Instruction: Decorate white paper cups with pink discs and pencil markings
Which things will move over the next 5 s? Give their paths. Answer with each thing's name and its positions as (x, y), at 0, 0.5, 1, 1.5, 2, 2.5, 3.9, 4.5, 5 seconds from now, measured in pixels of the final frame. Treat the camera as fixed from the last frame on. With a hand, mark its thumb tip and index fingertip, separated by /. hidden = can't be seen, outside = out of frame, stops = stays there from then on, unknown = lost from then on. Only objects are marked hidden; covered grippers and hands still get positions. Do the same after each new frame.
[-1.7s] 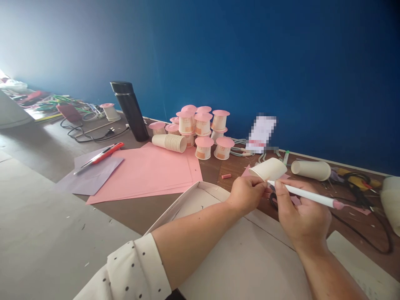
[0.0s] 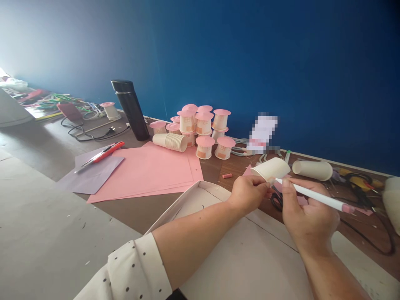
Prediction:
white marker with pink end: (314, 195) (314, 195) (313, 194) (310, 194) (311, 194) (313, 195) (312, 196) (322, 198) (315, 196)
left hand: (270, 183)/(273, 191) (272, 182)/(272, 191) (272, 182)/(272, 190) (272, 182)/(271, 190) (274, 182)/(272, 192) (270, 181)/(271, 188) (267, 179)/(268, 182) (265, 178)/(267, 180) (269, 178)/(270, 182)

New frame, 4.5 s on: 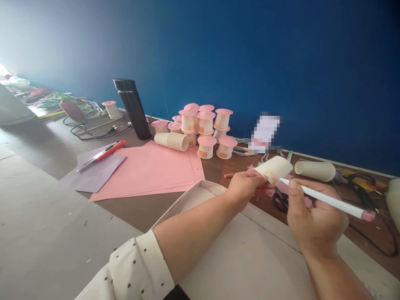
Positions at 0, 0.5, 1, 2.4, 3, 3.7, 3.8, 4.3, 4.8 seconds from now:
white marker with pink end: (326, 198) (318, 197) (325, 198) (322, 197) (319, 196) (326, 199) (324, 197) (321, 198) (314, 197)
left hand: (268, 178)/(270, 180) (272, 178)/(273, 182) (269, 177)/(270, 180) (276, 176)/(272, 182) (274, 177)/(272, 183) (269, 177)/(269, 178) (269, 177)/(270, 178) (273, 177)/(272, 181) (275, 179)/(275, 185)

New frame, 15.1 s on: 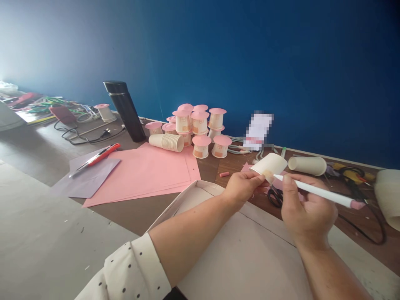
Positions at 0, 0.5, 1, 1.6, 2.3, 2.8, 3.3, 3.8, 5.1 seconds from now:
white marker with pink end: (317, 192) (315, 190) (316, 191) (316, 191) (320, 194) (313, 193) (315, 193) (308, 190) (318, 194)
left hand: (269, 175)/(269, 181) (270, 173)/(268, 180) (270, 172)/(268, 179) (268, 172)/(267, 179) (265, 171)/(265, 177) (270, 170)/(267, 178) (269, 168)/(265, 178) (269, 167)/(265, 177) (264, 168)/(263, 175)

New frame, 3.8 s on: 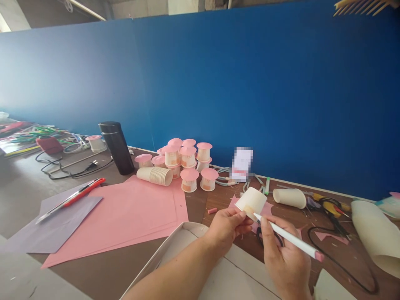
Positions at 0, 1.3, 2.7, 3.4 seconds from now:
white marker with pink end: (288, 236) (297, 240) (289, 237) (288, 239)

